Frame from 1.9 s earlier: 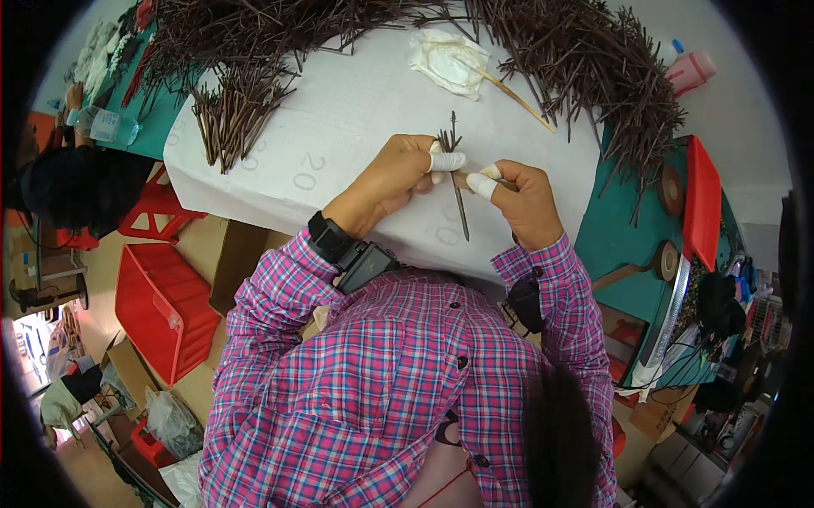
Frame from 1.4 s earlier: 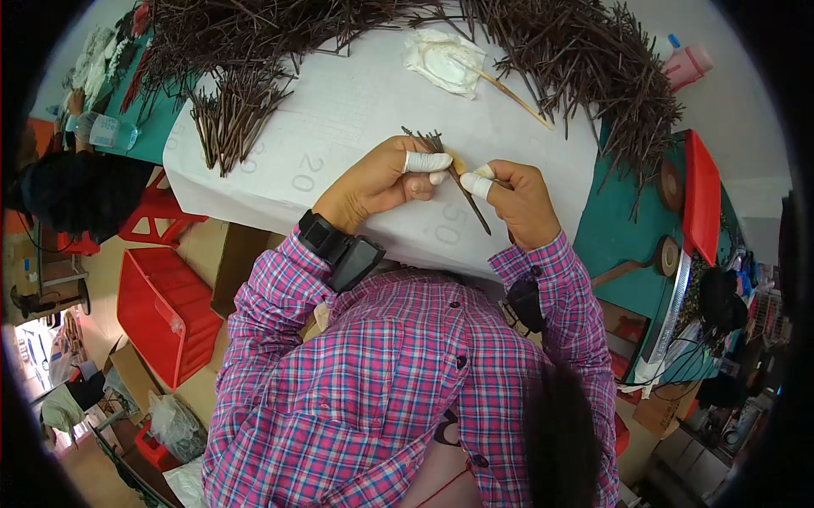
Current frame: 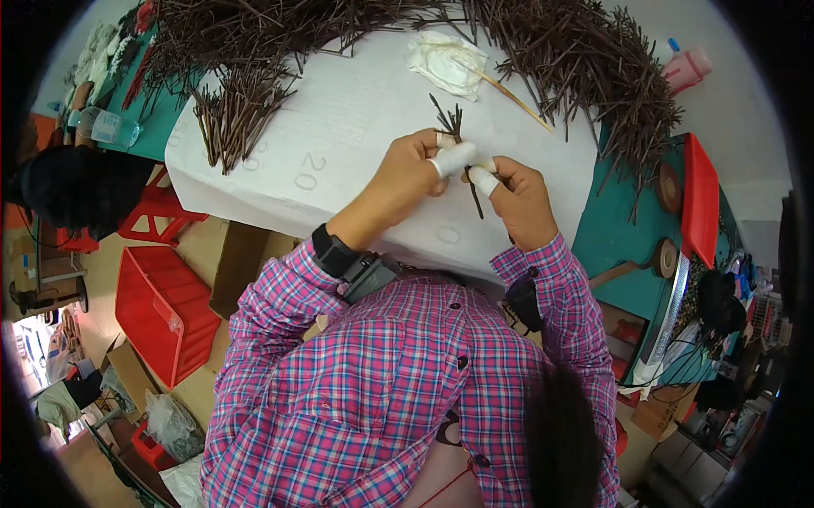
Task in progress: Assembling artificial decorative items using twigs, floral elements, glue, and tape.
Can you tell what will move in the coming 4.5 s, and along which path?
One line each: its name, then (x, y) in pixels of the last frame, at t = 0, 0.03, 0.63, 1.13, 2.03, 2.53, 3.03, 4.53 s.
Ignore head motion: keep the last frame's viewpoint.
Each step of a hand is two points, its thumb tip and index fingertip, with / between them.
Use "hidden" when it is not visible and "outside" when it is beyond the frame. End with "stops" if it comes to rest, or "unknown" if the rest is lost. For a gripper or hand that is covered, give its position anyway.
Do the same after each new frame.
branched brown twig: (462, 157) (461, 158) (460, 158) (456, 154) (452, 148) (452, 147) (447, 146) (442, 135)
brown floral tape strip: (476, 174) (475, 175) (475, 180) (472, 178) (473, 182) (474, 181) (473, 184) (534, 211)
left hand: (463, 147)/(462, 165) (465, 151)/(462, 167) (468, 157)/(461, 169) (459, 154)/(455, 172) (462, 150)/(460, 164) (461, 156)/(458, 171) (463, 164)/(455, 178) (461, 151)/(447, 162)
right hand: (473, 179)/(466, 179) (474, 177)/(467, 177) (480, 184)/(473, 186) (480, 181)/(474, 182) (475, 185)/(468, 189) (480, 184)/(473, 186) (481, 185)/(477, 185) (665, 222)/(669, 208)

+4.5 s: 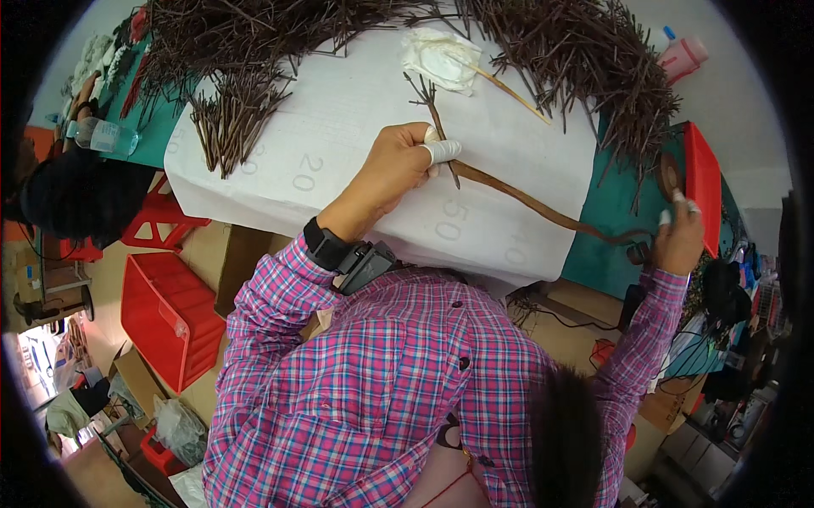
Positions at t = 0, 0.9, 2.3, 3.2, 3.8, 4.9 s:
branched brown twig: (440, 131) (447, 138) (446, 138) (453, 134) (457, 143) (446, 138)
brown floral tape strip: (534, 204) (464, 180) (461, 183) (471, 181) stops
left hand: (460, 146)/(445, 158) (461, 160)/(454, 168) (461, 163)/(447, 172) (470, 156)/(461, 169) (472, 163)/(471, 175) (461, 155)/(461, 167)
right hand: (667, 213)/(671, 198) (471, 184)/(462, 180) (469, 185)/(465, 189) (466, 182)/(462, 190) (476, 194)/(469, 200) (469, 193)/(463, 193)

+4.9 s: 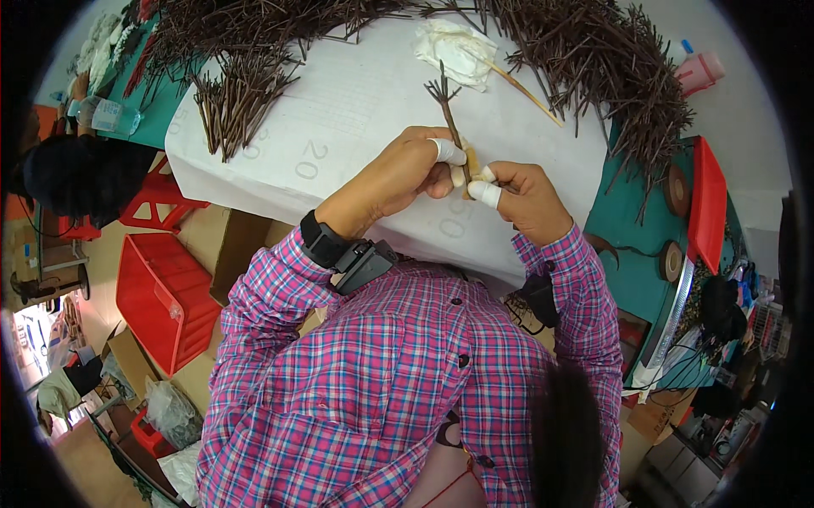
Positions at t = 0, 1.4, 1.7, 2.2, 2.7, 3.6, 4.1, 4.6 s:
branched brown twig: (455, 133) (454, 125) (455, 122) (453, 99) (413, 90) (427, 113) (423, 109) (400, 92)
brown floral tape strip: (478, 185) (476, 183) (479, 184) (498, 160) (484, 125) stops
wooden glue stick: (520, 88) (520, 88) (520, 88) (520, 88) (520, 88) (520, 88) (520, 88) (505, 74)
left hand: (471, 151)/(470, 164) (470, 165)/(471, 170) (471, 163)/(473, 167) (479, 155)/(483, 154) (446, 114)/(456, 119) (460, 131)/(471, 131) (457, 123)/(471, 124) (437, 101)/(447, 100)
right hand: (476, 191)/(470, 191) (492, 185)/(486, 185) (495, 187)/(487, 185) (509, 174)/(502, 163) (516, 178)/(513, 161) (496, 156)/(490, 139) (509, 162)/(491, 147) (530, 127)/(526, 110)

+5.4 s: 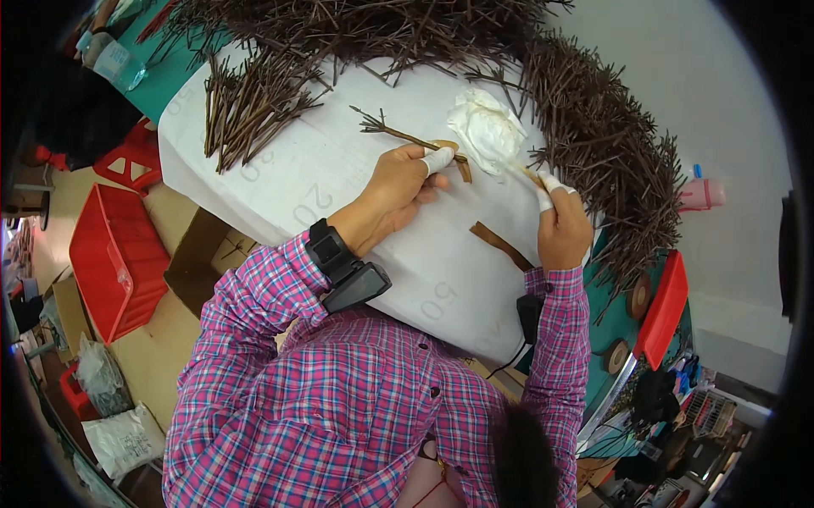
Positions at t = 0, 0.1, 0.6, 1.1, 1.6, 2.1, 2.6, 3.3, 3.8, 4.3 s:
branched brown twig: (410, 137) (408, 138) (409, 136) (410, 136) (411, 137) (412, 138) (412, 137) (417, 143) (420, 146) (445, 160)
wooden glue stick: (532, 177) (524, 181) (522, 184) (523, 183) (523, 180) (523, 175) (529, 178) (551, 175) (536, 173) (536, 173)
right hand: (551, 201)/(551, 184) (549, 204)/(546, 185) (548, 207)/(545, 190) (543, 202)/(543, 186) (548, 199)/(548, 183) (546, 195)/(543, 177) (552, 196)/(550, 177) (562, 194)/(563, 176) (524, 207)/(525, 186) (509, 233)/(507, 229)

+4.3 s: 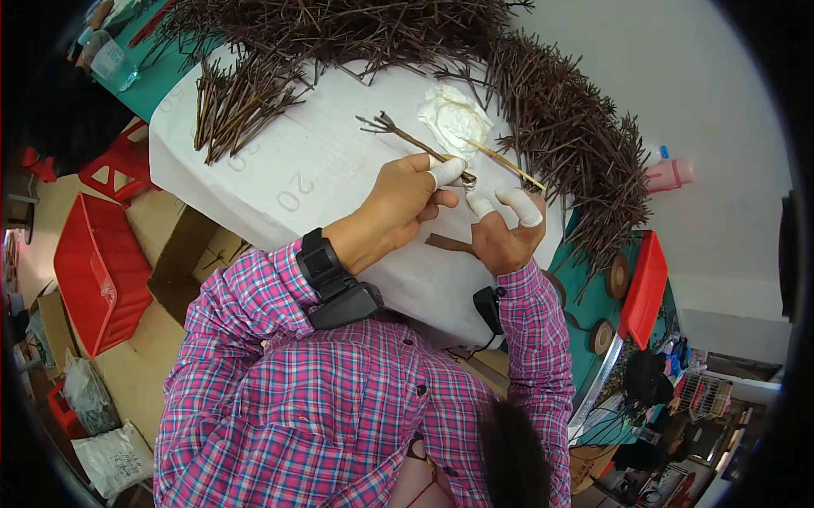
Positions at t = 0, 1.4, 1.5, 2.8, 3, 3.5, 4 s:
branched brown twig: (417, 145) (446, 167) (446, 167) (430, 160) (437, 176) (439, 183) (442, 189)
left hand: (454, 166)/(459, 170) (464, 211)/(469, 206) (465, 214)/(470, 208) (458, 185)/(460, 180) (459, 193)/(462, 190) (466, 219)/(470, 208) (465, 212)/(473, 206)
right hand: (480, 209)/(477, 202) (491, 230)/(495, 220) (490, 230)/(491, 221) (487, 220)/(481, 211) (485, 222)/(487, 212) (487, 230)/(484, 219) (488, 232)/(492, 217)

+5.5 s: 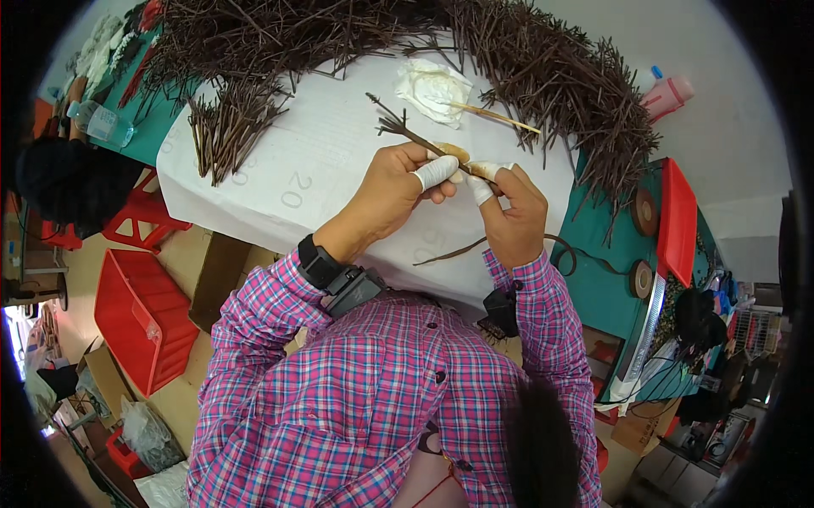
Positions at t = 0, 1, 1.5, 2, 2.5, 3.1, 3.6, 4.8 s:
branched brown twig: (430, 146) (411, 145) (411, 144) (399, 137) (392, 116) (234, 134) hidden hidden
left hand: (450, 159)/(458, 160) (424, 145)/(436, 151) (421, 146)/(437, 141) (425, 145)/(436, 139) (400, 141)/(408, 133) (230, 144)/(234, 139) (185, 144)/(182, 141) (407, 165)/(402, 191)
right hand: (483, 184)/(484, 169) (476, 173)/(477, 156) (489, 166)/(482, 149) (488, 164)/(486, 144) (435, 154)/(429, 146) (447, 165)/(437, 160) (482, 158)/(472, 147) (630, 130)/(649, 117)

